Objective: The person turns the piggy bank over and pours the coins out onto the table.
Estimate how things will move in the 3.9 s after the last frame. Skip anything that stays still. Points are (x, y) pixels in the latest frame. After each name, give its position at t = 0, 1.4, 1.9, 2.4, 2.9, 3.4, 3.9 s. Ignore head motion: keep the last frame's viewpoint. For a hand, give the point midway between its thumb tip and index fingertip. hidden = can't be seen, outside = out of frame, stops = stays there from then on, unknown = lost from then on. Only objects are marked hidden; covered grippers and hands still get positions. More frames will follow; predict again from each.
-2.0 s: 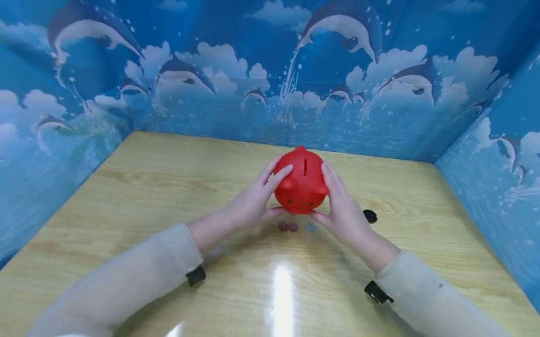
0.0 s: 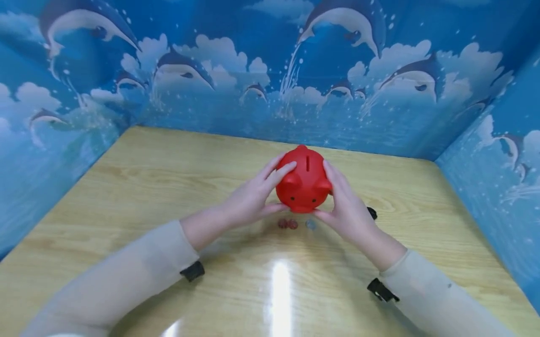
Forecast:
red piggy bank: (303, 180) (302, 185) (301, 185) (309, 165) (304, 178) (301, 175) (296, 172)
left hand: (292, 188) (294, 186) (293, 188) (298, 178) (297, 181) (297, 171) (293, 166)
right hand: (312, 188) (315, 186) (312, 189) (321, 178) (313, 185) (310, 175) (304, 169)

